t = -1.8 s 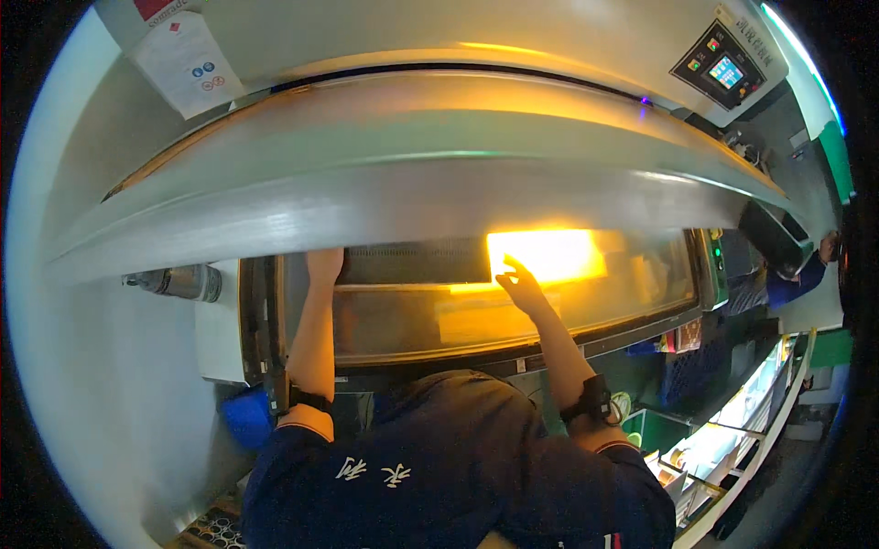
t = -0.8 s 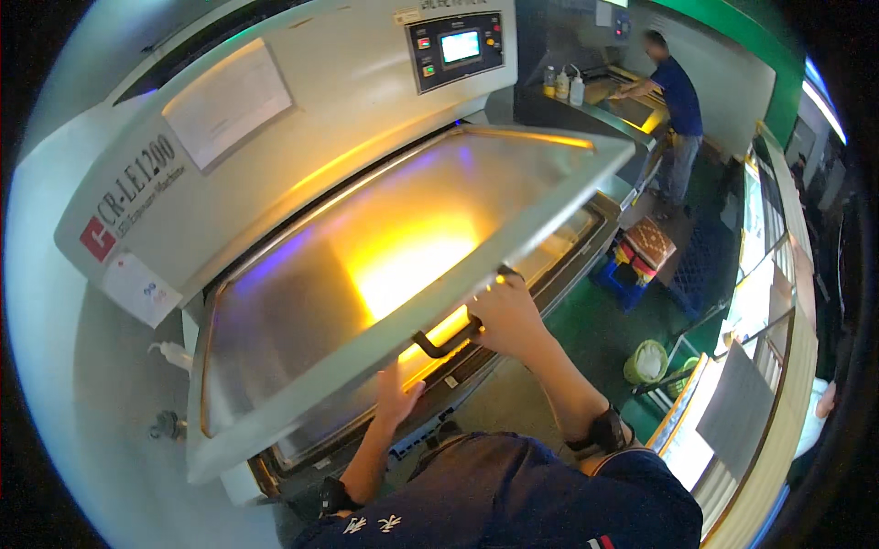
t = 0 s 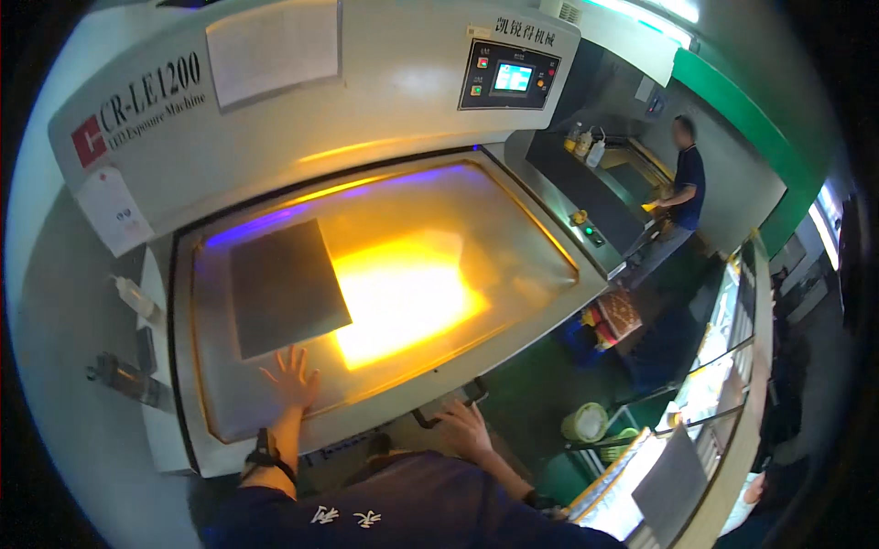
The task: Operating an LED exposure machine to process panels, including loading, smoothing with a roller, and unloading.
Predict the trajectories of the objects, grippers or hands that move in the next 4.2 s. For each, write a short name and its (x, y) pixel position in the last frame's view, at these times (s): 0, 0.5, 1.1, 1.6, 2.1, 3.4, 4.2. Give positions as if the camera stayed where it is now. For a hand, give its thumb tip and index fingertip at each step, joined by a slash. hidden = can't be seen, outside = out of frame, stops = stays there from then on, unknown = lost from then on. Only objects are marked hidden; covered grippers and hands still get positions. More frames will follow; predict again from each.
yellow squeegee with blue edge: hidden hidden hidden (449, 425) (513, 462) (301, 356) (268, 249)
left hand: (317, 373)/(301, 351) (355, 381)/(315, 354) (366, 383)/(311, 351) (361, 384)/(306, 350) (357, 378)/(307, 346) (254, 381)/(261, 354) (234, 267)/(242, 252)
right hand: (440, 436)/(438, 412) (497, 475)/(498, 469) (489, 410)/(485, 399) (453, 418)/(449, 407) (523, 502)/(521, 499) (358, 342)/(333, 328) (311, 234)/(300, 228)

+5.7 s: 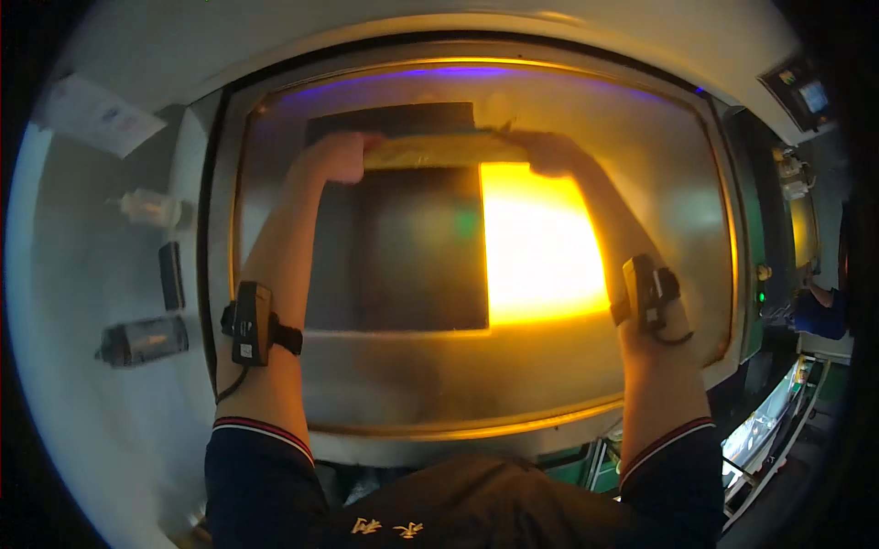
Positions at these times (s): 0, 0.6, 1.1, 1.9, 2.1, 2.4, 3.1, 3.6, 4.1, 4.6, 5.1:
yellow squeegee with blue edge: (442, 147) (434, 136) (479, 439) (432, 259) (382, 134) (582, 269) (518, 515) (558, 449) hidden hidden hidden
left hand: (344, 168)/(374, 142) (362, 150)/(379, 123) (358, 398)/(376, 369) (337, 296)/(334, 260) (384, 206)/(371, 194) (458, 311)/(455, 286) (505, 519)/(482, 508) (497, 455)/(495, 432) (500, 395)/(494, 375) (351, 445)/(316, 457) (379, 340)/(352, 312)
right hand: (528, 161)/(487, 135) (513, 150)/(487, 121) (497, 404)/(487, 386) (565, 468)/(577, 450) (600, 445)/(606, 428) (677, 398)/(685, 382) (734, 297)/(757, 285) (740, 314)/(760, 302) (738, 318)/(761, 303) (658, 359)/(678, 336) (556, 432)/(560, 409)

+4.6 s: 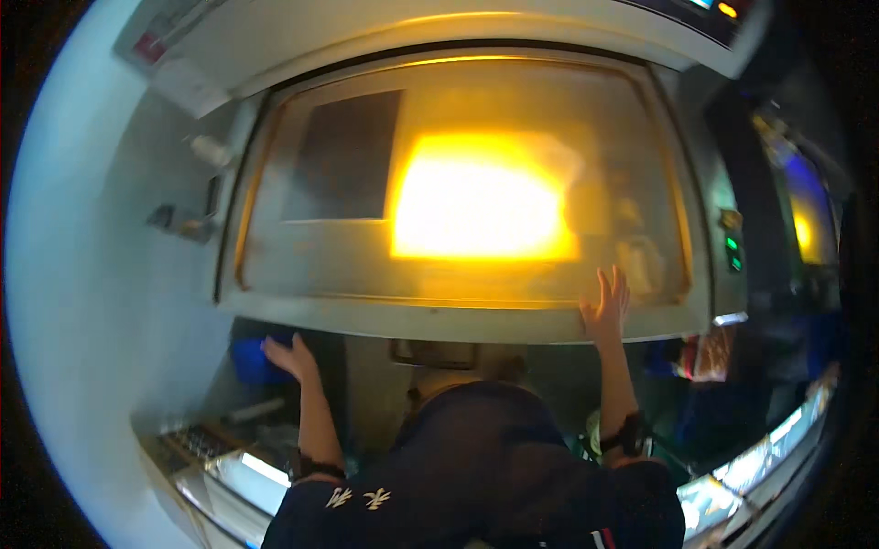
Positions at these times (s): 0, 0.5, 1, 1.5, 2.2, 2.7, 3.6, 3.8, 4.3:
upper exposure frame with clear lid and black handle: (460, 178) (460, 178) (460, 178) (453, 140) (426, 88) hidden hidden hidden hidden
lower exposure frame with clear lid and black handle: hidden hidden hidden hidden hidden (458, 157) (564, 161) (554, 152) (536, 123)
grey patterned panel: hidden hidden hidden hidden hidden (487, 117) (498, 263) (502, 245) (493, 219)
left hand: (298, 335)/(268, 336) (333, 246)/(320, 225) (332, 246)/(320, 223) (357, 254)/(361, 239) (396, 286)/(406, 272) (453, 254)/(454, 234) (351, 255)/(338, 251) (301, 260)/(298, 231) (226, 212)/(243, 130)
right hand: (586, 299)/(605, 270) (460, 349)/(460, 319) (441, 344)/(453, 316) (452, 251)/(460, 225) (474, 338)/(490, 315) (531, 387)/(544, 376) (581, 242)/(605, 229) (569, 234)/(601, 225) (517, 287)/(525, 293)

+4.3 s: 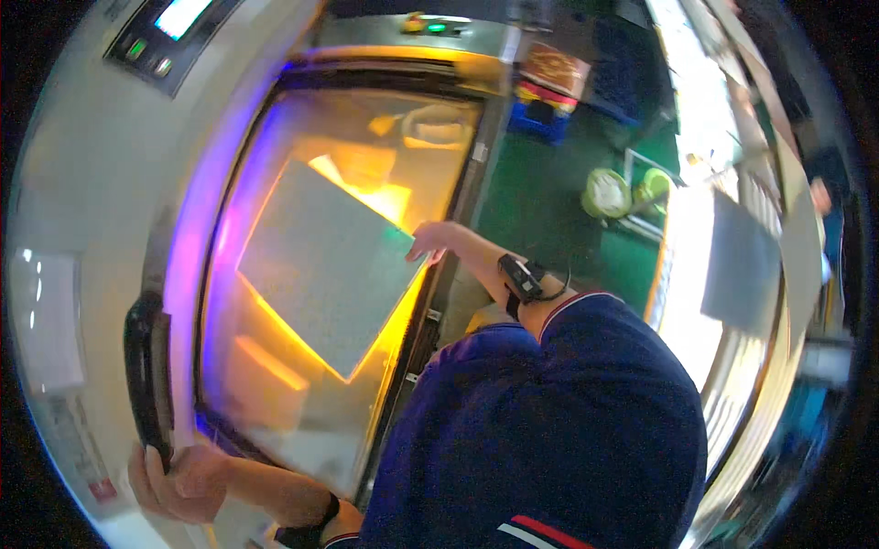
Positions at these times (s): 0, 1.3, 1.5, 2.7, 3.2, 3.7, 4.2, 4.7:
lower exposure frame with clear lid and black handle: (172, 233) hidden hidden hidden hidden hidden hidden (210, 392)
grey patterned panel: (330, 265) (736, 298) (732, 296) hidden hidden hidden hidden hidden
dark panel with copper border: hidden (674, 542) (674, 542) (713, 330) (500, 331) (298, 394) (320, 410) (277, 384)
light grey patterned panel: hidden (806, 285) (806, 285) (799, 297) (548, 179) (351, 251) (364, 288) (304, 282)
left hand: (174, 486)/(138, 445) (615, 323)/(616, 317) (656, 296)/(667, 283) (698, 325)/(698, 309) (437, 418)/(427, 384) (309, 454)/(294, 454) (340, 411)/(319, 405) (338, 401)/(315, 398)
right hand: (409, 260)/(419, 253) (691, 339)/(676, 336) (666, 461)/(669, 446) (695, 440)/(694, 430) (621, 346)/(610, 342) (419, 239)/(427, 228) (382, 292)/(361, 275) (213, 295)/(157, 288)

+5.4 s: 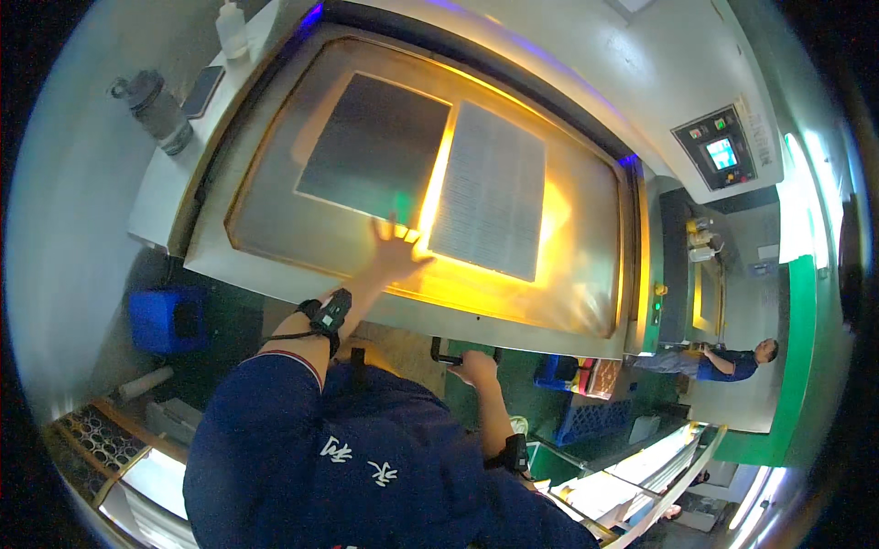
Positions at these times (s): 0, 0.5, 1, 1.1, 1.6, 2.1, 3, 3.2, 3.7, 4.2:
yellow squeegee with blue edge: hidden hidden hidden hidden (550, 426) (409, 300) (357, 228) (346, 240) (428, 95) (405, 299)
left hand: (434, 274)/(421, 250) (401, 257)/(403, 217) stops
right hand: (449, 368)/(463, 364) (439, 381)/(439, 369) (492, 343)/(493, 339) (499, 348)/(502, 341) (527, 458)/(528, 454) (477, 325)/(465, 306) (416, 249)/(405, 221) (405, 264)/(397, 243) (472, 120)/(464, 101) (457, 318)/(449, 290)

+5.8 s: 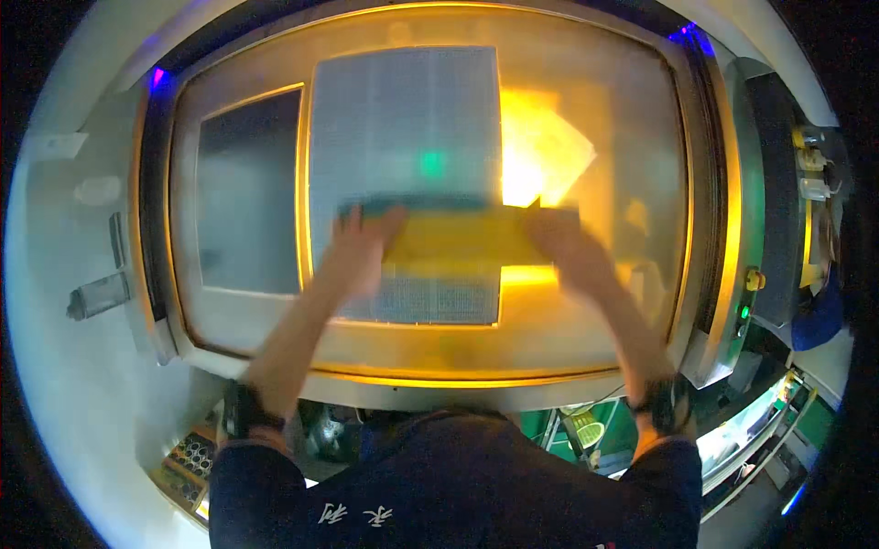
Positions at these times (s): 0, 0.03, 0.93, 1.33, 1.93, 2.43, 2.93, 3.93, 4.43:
yellow squeegee with blue edge: (460, 233) (459, 190) (458, 402) (455, 422) (379, 495) (418, 403) (415, 385) (407, 342) (407, 342)
left hand: (369, 255)/(398, 213) (368, 210)/(397, 169) (379, 375)/(404, 340) (385, 413)/(392, 374) (385, 494)/(368, 477) (375, 387)/(376, 368) (376, 353)/(371, 337) (364, 358)/(364, 339) (394, 406)/(382, 390)
right hand: (546, 242)/(526, 217) (548, 202)/(527, 178) (519, 368)/(503, 350) (596, 339)/(607, 307) (705, 299)/(730, 290) (637, 382)/(668, 372) (519, 426)/(528, 413) (508, 343)/(517, 334) (499, 199)/(499, 184)

